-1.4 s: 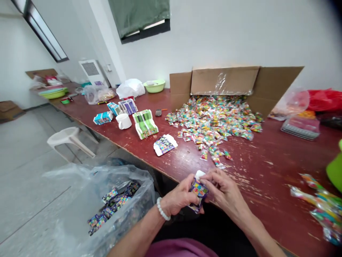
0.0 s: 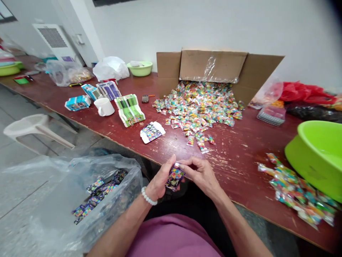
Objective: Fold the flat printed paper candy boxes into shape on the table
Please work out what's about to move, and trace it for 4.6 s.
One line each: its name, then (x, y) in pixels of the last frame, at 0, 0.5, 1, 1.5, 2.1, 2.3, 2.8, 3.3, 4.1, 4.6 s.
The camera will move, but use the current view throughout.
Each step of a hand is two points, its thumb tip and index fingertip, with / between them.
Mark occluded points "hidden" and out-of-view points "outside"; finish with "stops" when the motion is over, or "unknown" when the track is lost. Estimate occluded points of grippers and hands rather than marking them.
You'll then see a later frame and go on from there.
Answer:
purple printed candy box: (175, 177) (137, 167) hidden hidden hidden hidden hidden hidden hidden hidden
purple printed candy box: (152, 132) (152, 132) (152, 130) (152, 130) (155, 137) (156, 139) (176, 178) (181, 168) (181, 181) (178, 182)
left hand: (175, 156)/(187, 166) (138, 159)/(143, 157) (153, 136)/(144, 128) (153, 138)/(149, 130) (150, 132)/(150, 135) (154, 137)/(155, 141) (183, 186)/(188, 184) (186, 172)/(184, 166) (183, 172)/(178, 160) (178, 159)/(184, 158)
right hand: (180, 166)/(180, 169) (177, 167)/(176, 160) (191, 161)/(189, 160) (190, 161)/(188, 160) (191, 161)/(188, 160) (190, 158)/(189, 155) (184, 163)/(180, 157) (186, 162)/(185, 166) (187, 165)/(186, 165) (183, 168)/(185, 170)

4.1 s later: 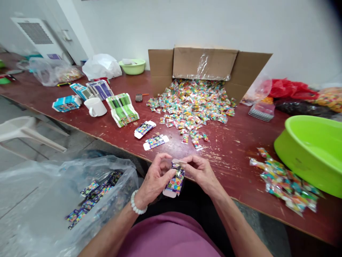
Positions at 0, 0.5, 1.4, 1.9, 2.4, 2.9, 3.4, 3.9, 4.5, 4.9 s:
purple printed candy box: (175, 180) (171, 181) (180, 196) (158, 196) (169, 182) (168, 184) (174, 188) (170, 187) (170, 188) (166, 186)
colorful wrapped candy packet: (198, 146) (198, 146) (198, 146) (193, 151) hidden hidden hidden hidden hidden hidden
left hand: (177, 170)/(172, 159) (171, 158)/(178, 157) (183, 185)/(181, 182) (159, 206)/(165, 198) (171, 188)/(177, 177) (168, 168)/(179, 175) (176, 173)/(183, 174) (172, 169)/(177, 170) (167, 164)/(182, 167) (167, 168)/(175, 163)
right hand: (180, 163)/(180, 164) (176, 167)/(179, 168) (197, 143)/(200, 142) (194, 153)/(193, 152) (177, 174)/(171, 165) (177, 173)/(176, 166) (175, 176)/(177, 166) (175, 172)/(175, 172) (172, 176)/(174, 178) (166, 192)/(167, 174)

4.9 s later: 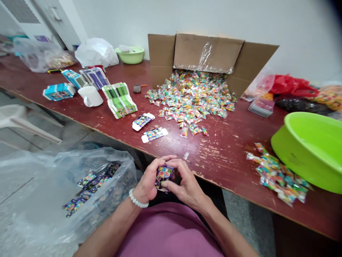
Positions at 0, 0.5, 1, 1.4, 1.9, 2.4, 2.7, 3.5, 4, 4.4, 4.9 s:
purple printed candy box: (165, 177) (120, 166) hidden hidden hidden hidden hidden hidden hidden hidden hidden
purple printed candy box: (154, 134) (154, 134) (156, 135) (161, 144) (167, 178) (166, 169) (170, 165) (170, 174) stops
left hand: (165, 160)/(174, 156) (113, 153)/(123, 151) (153, 139)/(150, 132) (159, 143)/(154, 144) (173, 184)/(181, 180) (178, 168)/(176, 171) (174, 165)/(163, 149) (172, 165)/(171, 158) (169, 160)/(174, 156) (167, 155)/(179, 164) (169, 154)/(175, 152)
right hand: (164, 183)/(165, 166) (153, 177)/(161, 145) (181, 153)/(180, 150) (182, 149)/(183, 144) (174, 158)/(169, 155) (174, 159)/(172, 164) (178, 154)/(181, 144) (176, 159)/(173, 159) (176, 160)/(176, 161) (171, 159)/(171, 161) (173, 157)/(170, 160)

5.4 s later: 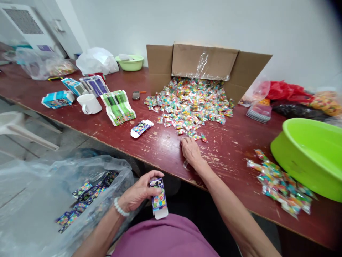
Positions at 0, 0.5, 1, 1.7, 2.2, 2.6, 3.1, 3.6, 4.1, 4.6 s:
purple printed candy box: (158, 197) (158, 174) (167, 187) (166, 192) (164, 192) (165, 190) (157, 185) hidden hidden hidden
purple printed candy box: (142, 128) (142, 128) (142, 128) (142, 128) (142, 128) (142, 128) (142, 128) (142, 128) (143, 128) (157, 142)
colorful wrapped candy packet: (183, 141) (176, 164) hidden hidden hidden hidden hidden hidden hidden hidden
left hand: (164, 192)/(164, 179) (157, 175)/(154, 163) (173, 190)/(175, 173) (168, 171)/(174, 179) (168, 171)/(174, 181) (163, 167)/(175, 181) (156, 165)/(161, 168) (102, 172)/(102, 173) (147, 134)/(137, 126) (157, 152)/(152, 139)
right hand: (184, 145)/(180, 144) (181, 159)/(180, 160) (176, 167)/(172, 164) (174, 176)/(169, 177) (172, 180)/(171, 184) (170, 176)/(168, 180) (155, 202)/(156, 169) (169, 163)/(173, 147) (182, 159)/(179, 156) (181, 155)/(180, 151)

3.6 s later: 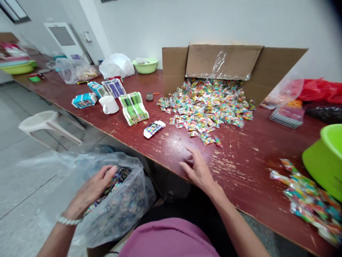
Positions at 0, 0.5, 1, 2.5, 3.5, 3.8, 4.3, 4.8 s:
purple printed candy box: (154, 128) (155, 127) (169, 142) (181, 170) (184, 169) (182, 179) (179, 187) (178, 188)
left hand: (118, 167)/(117, 168) (159, 133)/(149, 125) (168, 152)/(164, 139) (185, 178)/(187, 173) (186, 173)/(175, 152) (183, 175)/(180, 157) (182, 177)/(183, 166) (181, 174)/(179, 163)
right hand: (180, 165)/(184, 149) (193, 161)/(191, 158) (193, 157)/(192, 153) (189, 158)/(187, 161) (189, 164)/(193, 152) (191, 163)/(187, 163) (187, 167)/(186, 169) (186, 170)/(186, 170)

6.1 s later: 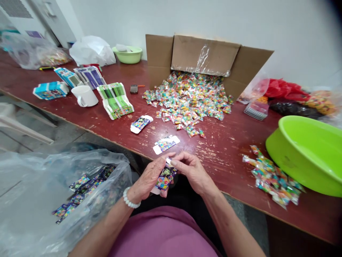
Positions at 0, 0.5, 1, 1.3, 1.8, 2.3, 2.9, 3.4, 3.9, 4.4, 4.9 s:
purple printed candy box: (165, 178) (164, 179) (165, 181) (164, 178) (161, 193) (143, 197) (161, 181) (161, 177) (162, 178) (163, 176) (161, 174)
colorful wrapped candy packet: (201, 133) (201, 133) (201, 133) (201, 133) (202, 132) (198, 141) hidden hidden hidden hidden hidden
left hand: (167, 158)/(173, 153) (168, 160)/(174, 157) (168, 162)/(174, 156) (166, 158)/(174, 153) (165, 192)/(166, 175) (144, 201)/(146, 194) (166, 167)/(172, 168) (161, 158)/(170, 171) (167, 160)/(169, 162) (166, 158)/(168, 156) (163, 156)/(168, 155)
right hand: (172, 161)/(175, 165) (171, 164)/(170, 163) (171, 165)/(169, 169) (170, 170)/(167, 165) (199, 136)/(199, 129) (202, 140)/(199, 139) (173, 165)/(168, 166) (168, 165)/(166, 169) (168, 168)/(169, 165) (169, 164)/(170, 161) (170, 164)/(168, 166)

